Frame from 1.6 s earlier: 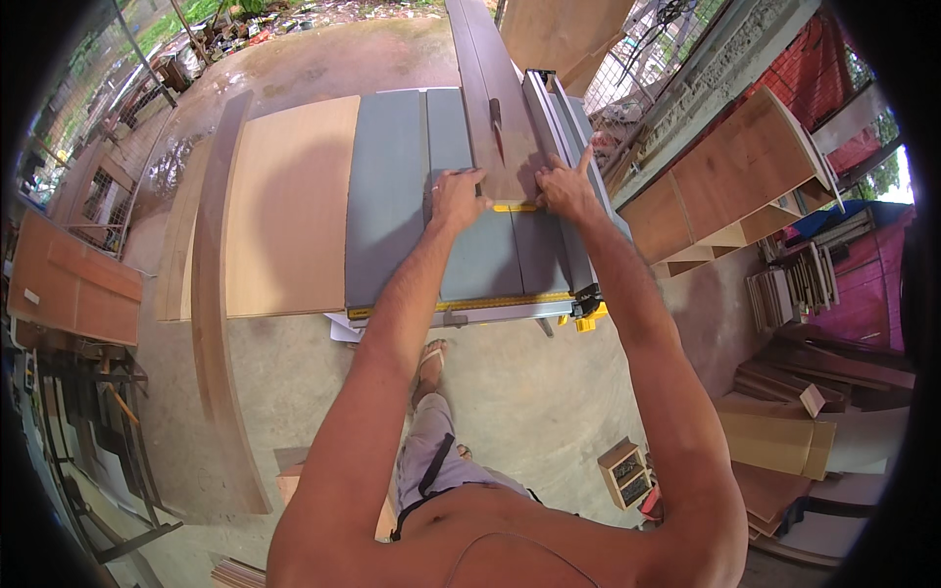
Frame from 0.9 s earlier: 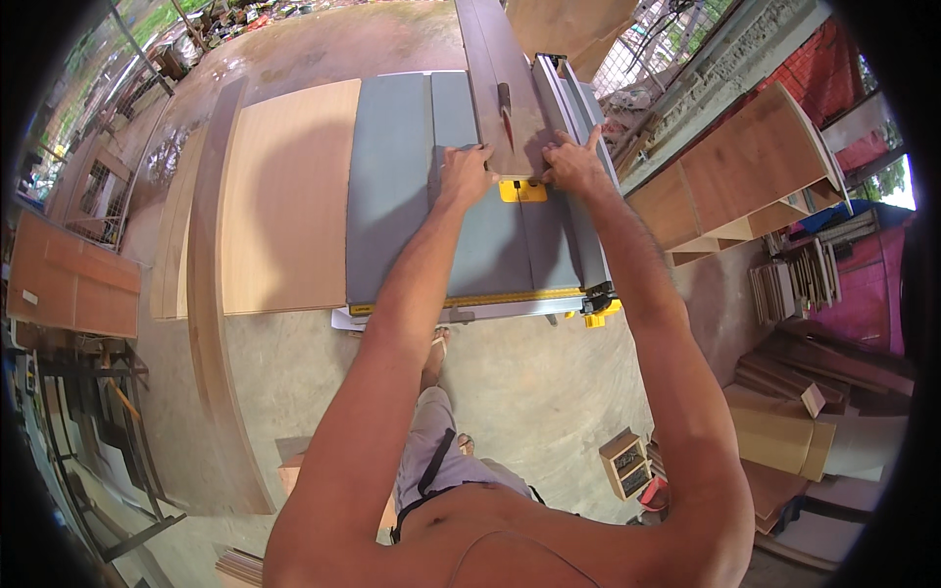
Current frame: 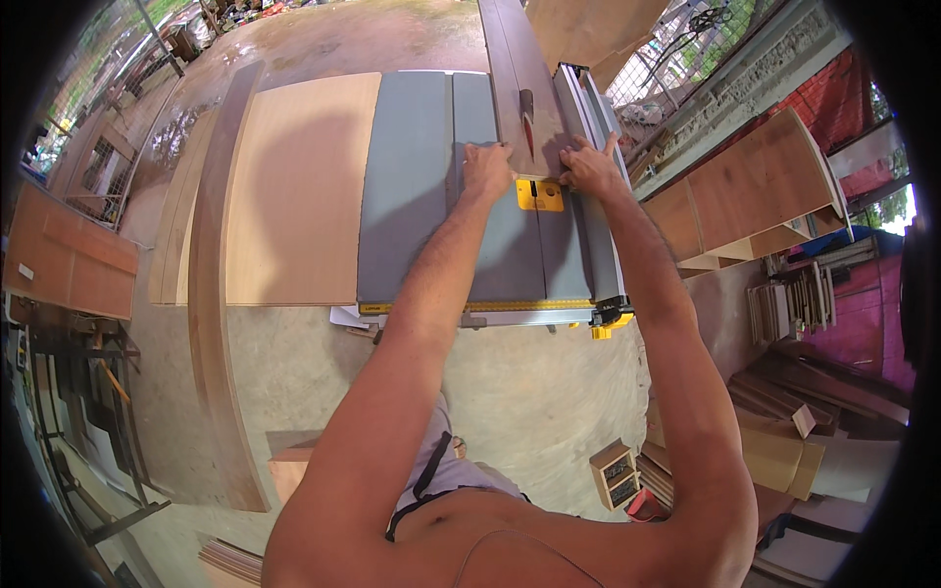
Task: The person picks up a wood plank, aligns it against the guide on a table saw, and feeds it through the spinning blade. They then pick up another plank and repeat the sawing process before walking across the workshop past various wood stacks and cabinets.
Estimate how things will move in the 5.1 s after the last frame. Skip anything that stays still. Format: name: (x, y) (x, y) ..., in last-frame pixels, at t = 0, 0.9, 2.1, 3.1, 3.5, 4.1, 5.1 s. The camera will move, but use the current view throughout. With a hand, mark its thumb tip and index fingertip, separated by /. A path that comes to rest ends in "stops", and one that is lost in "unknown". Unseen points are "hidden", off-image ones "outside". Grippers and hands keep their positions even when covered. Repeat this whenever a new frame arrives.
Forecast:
narrow brown wood strip: (503, 78) (503, 81) (504, 73) (390, 281) (379, 399) (383, 340) (380, 332)
wide brown wood plank: (538, 78) (539, 80) (553, 71) (477, 52) (422, 240) (472, 323) (470, 301)
left hand: (511, 175)/(509, 153) (512, 171)/(509, 145) (528, 103)/(523, 90) (341, 447)/(342, 434) (364, 503)/(364, 495) (359, 493)/(354, 473) (378, 487)/(372, 474)
right hand: (563, 180)/(567, 161) (563, 174)/(565, 153) (590, 82)/(574, 66) (494, 63)/(470, 45) (431, 434)/(399, 424) (496, 467)/(515, 424) (496, 388)/(495, 384)

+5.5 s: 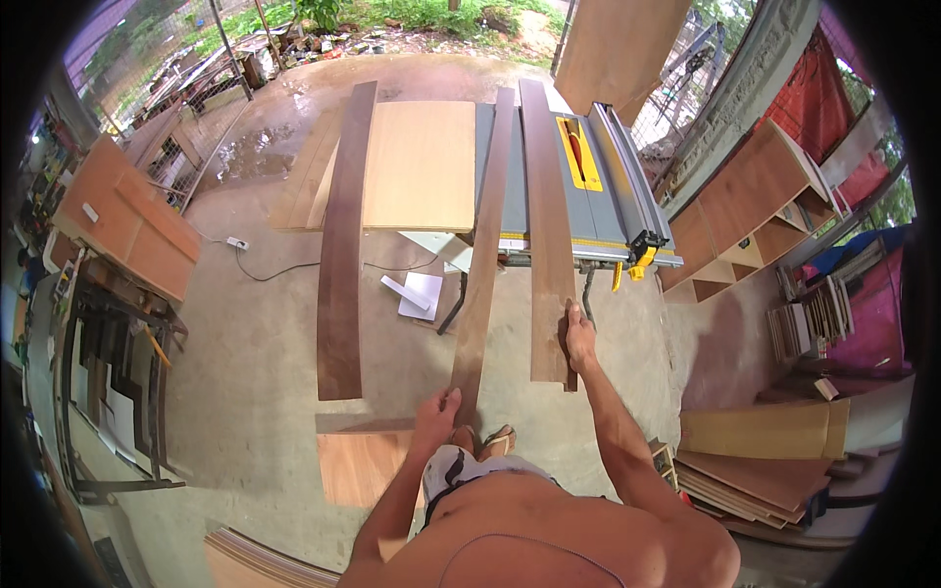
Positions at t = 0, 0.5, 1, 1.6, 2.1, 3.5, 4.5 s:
narrow brown wood strip: (485, 243) (477, 298) (477, 298) (479, 245) (487, 257) (525, 227) (639, 446)
wide brown wood plank: (548, 228) (492, 206) (352, 228) (287, 294) (289, 284) (379, 250) (441, 249)
left hand: (456, 393)/(452, 391) (421, 394)/(402, 378) (329, 386)/(314, 382) (372, 369)/(313, 370) (370, 366)/(320, 368) (357, 379)/(312, 368) (383, 297)/(357, 289)
right hand: (572, 306)/(560, 325) (527, 275)/(525, 307) (384, 278)/(392, 302) (441, 276)/(453, 259) (474, 285)/(481, 279) (537, 379)/(557, 353) (562, 544)/(582, 541)

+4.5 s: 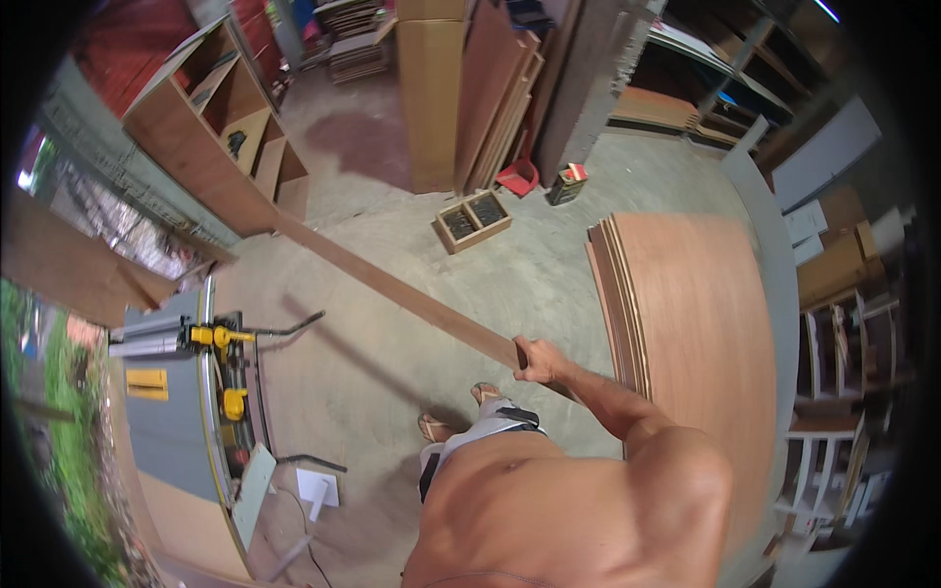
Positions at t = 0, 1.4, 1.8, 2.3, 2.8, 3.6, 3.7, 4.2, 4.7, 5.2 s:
narrow brown wood strip: (404, 294) (552, 280) (616, 172) (612, 132) (596, 112) (595, 129) stops
left hand: (300, 563)/(302, 579) (326, 433)/(302, 432) (426, 381)/(420, 382) (443, 243)/(435, 248) (492, 283)/(481, 293) (540, 288)/(530, 301) (555, 306)/(540, 321) (532, 368)/(531, 385) (379, 400)/(383, 400) (274, 476)/(271, 460)
right hand: (519, 375)/(518, 347) (579, 274)/(593, 265) (622, 160)/(619, 149) (605, 110)/(608, 113) (587, 97)/(588, 99) (592, 192)/(591, 192) (586, 194)/(585, 193) (525, 198)/(513, 199) (456, 233)/(460, 229) (395, 217)/(401, 218)

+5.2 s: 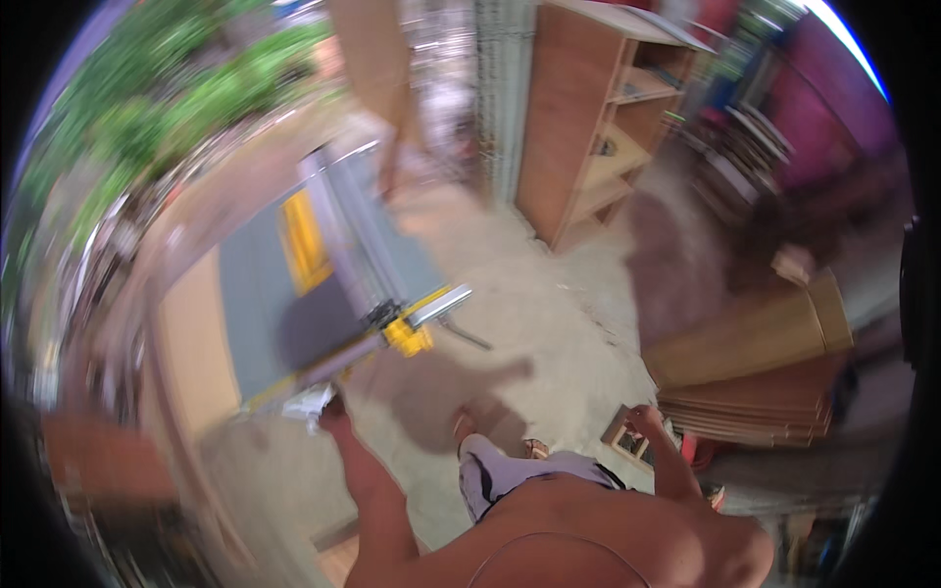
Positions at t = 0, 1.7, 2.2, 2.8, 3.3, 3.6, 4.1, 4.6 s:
left hand: (309, 405)/(322, 392) (506, 286)/(508, 287) (588, 214)/(586, 216) (618, 237)/(610, 241) (616, 256)/(615, 269) (629, 259)/(624, 272) (658, 198)/(655, 201) (682, 199)/(676, 202)
right hand: (622, 416)/(622, 419) (677, 369)/(679, 379) (668, 353)/(665, 361) (688, 227)/(684, 242) (669, 192)/(670, 205) (695, 213)/(695, 228) (723, 288)/(721, 294) (725, 273)/(725, 280)

